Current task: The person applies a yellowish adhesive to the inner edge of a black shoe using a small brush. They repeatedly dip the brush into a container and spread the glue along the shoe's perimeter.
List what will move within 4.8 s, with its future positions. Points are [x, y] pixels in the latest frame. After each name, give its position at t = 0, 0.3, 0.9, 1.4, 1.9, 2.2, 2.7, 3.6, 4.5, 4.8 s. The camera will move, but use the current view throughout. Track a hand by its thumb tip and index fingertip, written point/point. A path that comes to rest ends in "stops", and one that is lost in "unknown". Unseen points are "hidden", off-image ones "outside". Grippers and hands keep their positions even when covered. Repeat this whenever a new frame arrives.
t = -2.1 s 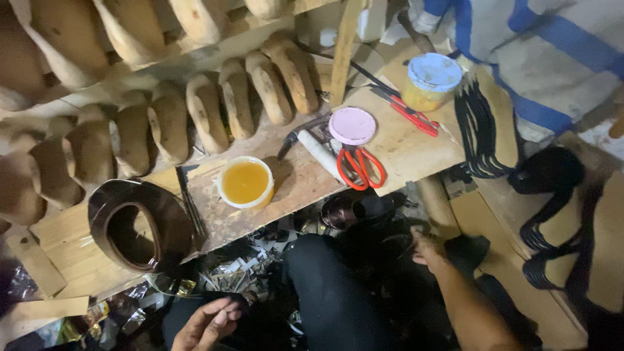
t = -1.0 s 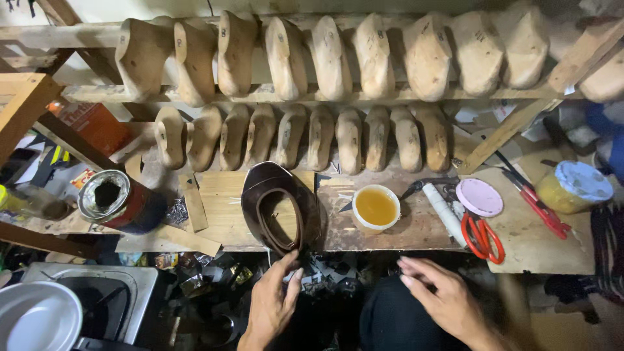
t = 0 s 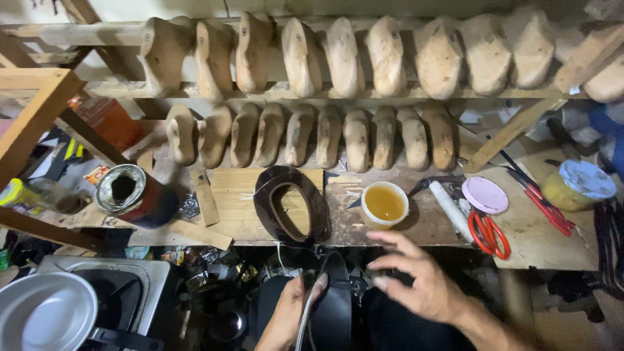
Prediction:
dark brown shoe upper with black lining: [327, 304] [343, 302] [337, 301] [330, 301] [325, 300] [326, 302] [323, 298] [308, 295] [301, 306] [304, 308]
left hand: [324, 282]/[331, 283] [337, 279]/[347, 276] [329, 272]/[332, 256] [324, 261]/[327, 257] [328, 263]/[333, 249] [325, 255]/[333, 246] [339, 284]/[344, 293] [321, 264]/[329, 260] [336, 305]/[346, 309] [342, 309]/[354, 311]
right hand: [384, 286]/[375, 270] [369, 285]/[364, 273] [380, 308]/[364, 307] [372, 237]/[377, 215] [378, 279]/[366, 266] [376, 298]/[358, 295] [373, 285]/[359, 273] [379, 309]/[364, 304] [388, 269]/[381, 258] [384, 305]/[366, 305]

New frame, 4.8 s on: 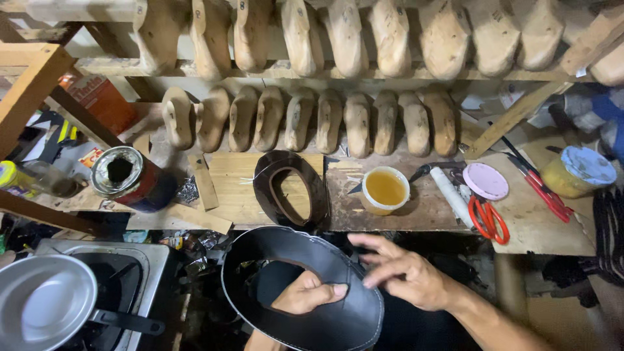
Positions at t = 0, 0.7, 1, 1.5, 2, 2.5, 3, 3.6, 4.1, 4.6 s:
dark brown shoe upper with black lining: [304, 290] [286, 294] [286, 298] [319, 293] [316, 285] [321, 278] [324, 275] [334, 270] [337, 277] [334, 271]
left hand: [341, 291]/[353, 293] [316, 255]/[331, 275] [318, 259]/[330, 284] [336, 296]/[323, 306] [332, 288]/[326, 294] [338, 277]/[331, 286] [342, 287]/[351, 282] [336, 286]/[340, 276] [350, 292]/[362, 289] [349, 281]/[361, 276]
right hand: [383, 287]/[365, 287] [371, 303]/[355, 293] [380, 291]/[363, 285] [382, 216]/[385, 191] [379, 270]/[368, 256] [373, 292]/[359, 288] [374, 289]/[366, 272] [379, 328]/[362, 324] [395, 278]/[376, 274] [381, 301]/[367, 291]

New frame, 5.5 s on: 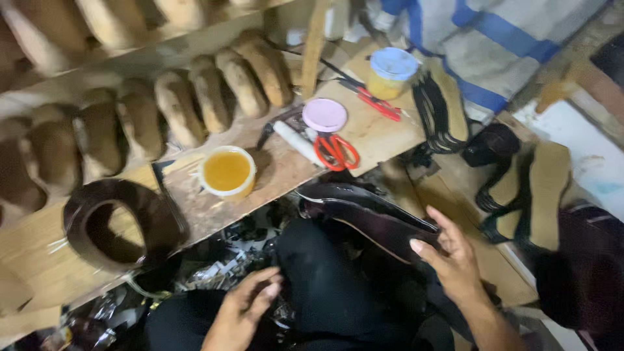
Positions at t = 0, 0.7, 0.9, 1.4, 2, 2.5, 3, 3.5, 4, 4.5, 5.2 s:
dark brown shoe upper with black lining: [369, 218] [403, 268] [393, 269] [383, 269] hidden hidden hidden hidden hidden hidden hidden
dark brown shoe upper with black lining: [125, 224] [125, 224] [125, 224] [125, 224] [125, 224] [141, 302] [221, 327] [222, 313] [245, 316] [238, 317] [225, 313]
left hand: [274, 291]/[277, 272] [251, 304]/[255, 290] [251, 310]/[253, 296] [231, 305]/[232, 289] [184, 278]/[174, 266] [157, 321]/[155, 314] [214, 309]/[213, 300] [235, 279]/[236, 279] [225, 274]/[238, 267] [222, 274]/[228, 265] [214, 267]/[225, 260]
right hand: [414, 246]/[428, 209] [413, 244]/[434, 231] [400, 235]/[417, 232] [390, 243]/[407, 237] [350, 214]/[348, 199] [261, 192]/[257, 170] [260, 201]/[270, 190] [272, 276]/[246, 269] [271, 260]/[245, 268] [279, 277]/[258, 287] [245, 204]/[238, 170]

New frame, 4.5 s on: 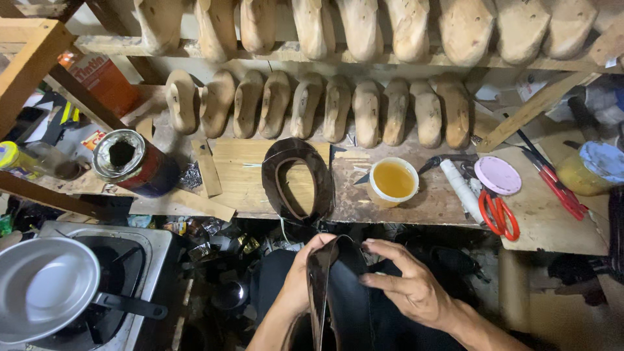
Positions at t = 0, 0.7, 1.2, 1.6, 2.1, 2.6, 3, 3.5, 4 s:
dark brown shoe upper with black lining: [338, 294] [327, 284] [326, 283] [332, 287] [327, 285] [318, 281] [316, 276] [299, 287] [308, 287]
left hand: [334, 252]/[341, 248] [330, 243]/[337, 243] [329, 245]/[342, 244] [340, 250]/[344, 242] [351, 282]/[361, 284] [344, 276]/[354, 278] [340, 258]/[348, 269] [337, 288]/[343, 293] [345, 292]/[353, 293]
right hand: [378, 286]/[362, 282] [378, 209]/[387, 179] [380, 265]/[370, 244] [382, 275]/[360, 266] [377, 281]/[367, 265] [379, 288]/[369, 286] [376, 293]/[370, 261] [383, 209]/[390, 185] [381, 289]/[359, 275]

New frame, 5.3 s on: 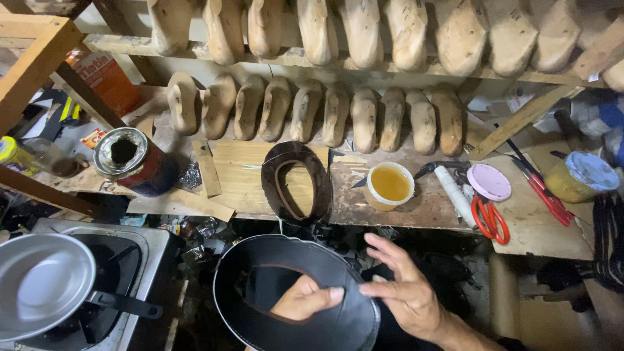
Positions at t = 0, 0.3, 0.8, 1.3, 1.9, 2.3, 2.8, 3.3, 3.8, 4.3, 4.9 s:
dark brown shoe upper with black lining: [296, 296] [291, 278] [304, 283] [312, 280] [317, 273] [322, 268] [340, 280] [336, 275] [300, 258] [424, 274] outside
left hand: [335, 291]/[350, 290] [324, 270]/[331, 279] [330, 281]/[323, 287] [337, 272]/[337, 279] [343, 275]/[352, 276] [341, 267]/[348, 265] [334, 264]/[343, 264] [352, 285]/[361, 282] [329, 246]/[337, 244] [369, 293]/[375, 280] [347, 280]/[354, 272]
right hand: [373, 288]/[362, 290] [383, 226]/[378, 206] [384, 237]/[385, 232] [371, 283]/[357, 274] [372, 282]/[364, 266] [371, 283]/[355, 274] [373, 333]/[363, 325] [388, 271]/[372, 266] [372, 329]/[383, 291] [498, 339]/[535, 314] outside

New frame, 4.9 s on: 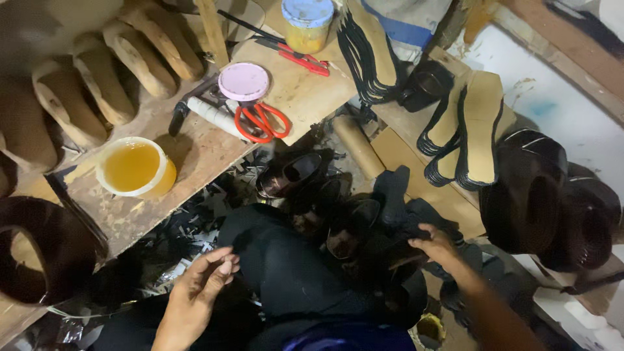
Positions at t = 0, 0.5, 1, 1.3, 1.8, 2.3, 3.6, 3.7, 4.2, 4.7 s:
dark brown shoe upper with black lining: [395, 258] [380, 278] hidden hidden hidden hidden hidden hidden hidden hidden
dark brown shoe upper with black lining: [41, 251] [41, 251] [41, 251] [159, 327] [192, 330] [202, 316] [190, 311] [177, 318] [154, 338] [156, 337]
left hand: [225, 270]/[230, 253] [196, 295]/[198, 279] [131, 290]/[97, 276] [149, 318]/[158, 317] [189, 326]/[172, 313] [190, 290]/[197, 287] [160, 275]/[181, 265] [151, 285]/[172, 267] [149, 292]/[145, 270] [142, 284]/[150, 260]
right hand: [404, 236]/[415, 220] [383, 245]/[394, 248] [336, 209]/[334, 189] [290, 201]/[279, 181] [187, 196]/[173, 164] [223, 271]/[197, 269] [205, 252]/[183, 222] [182, 216]/[166, 188] [200, 218]/[200, 210] [226, 268]/[199, 289]

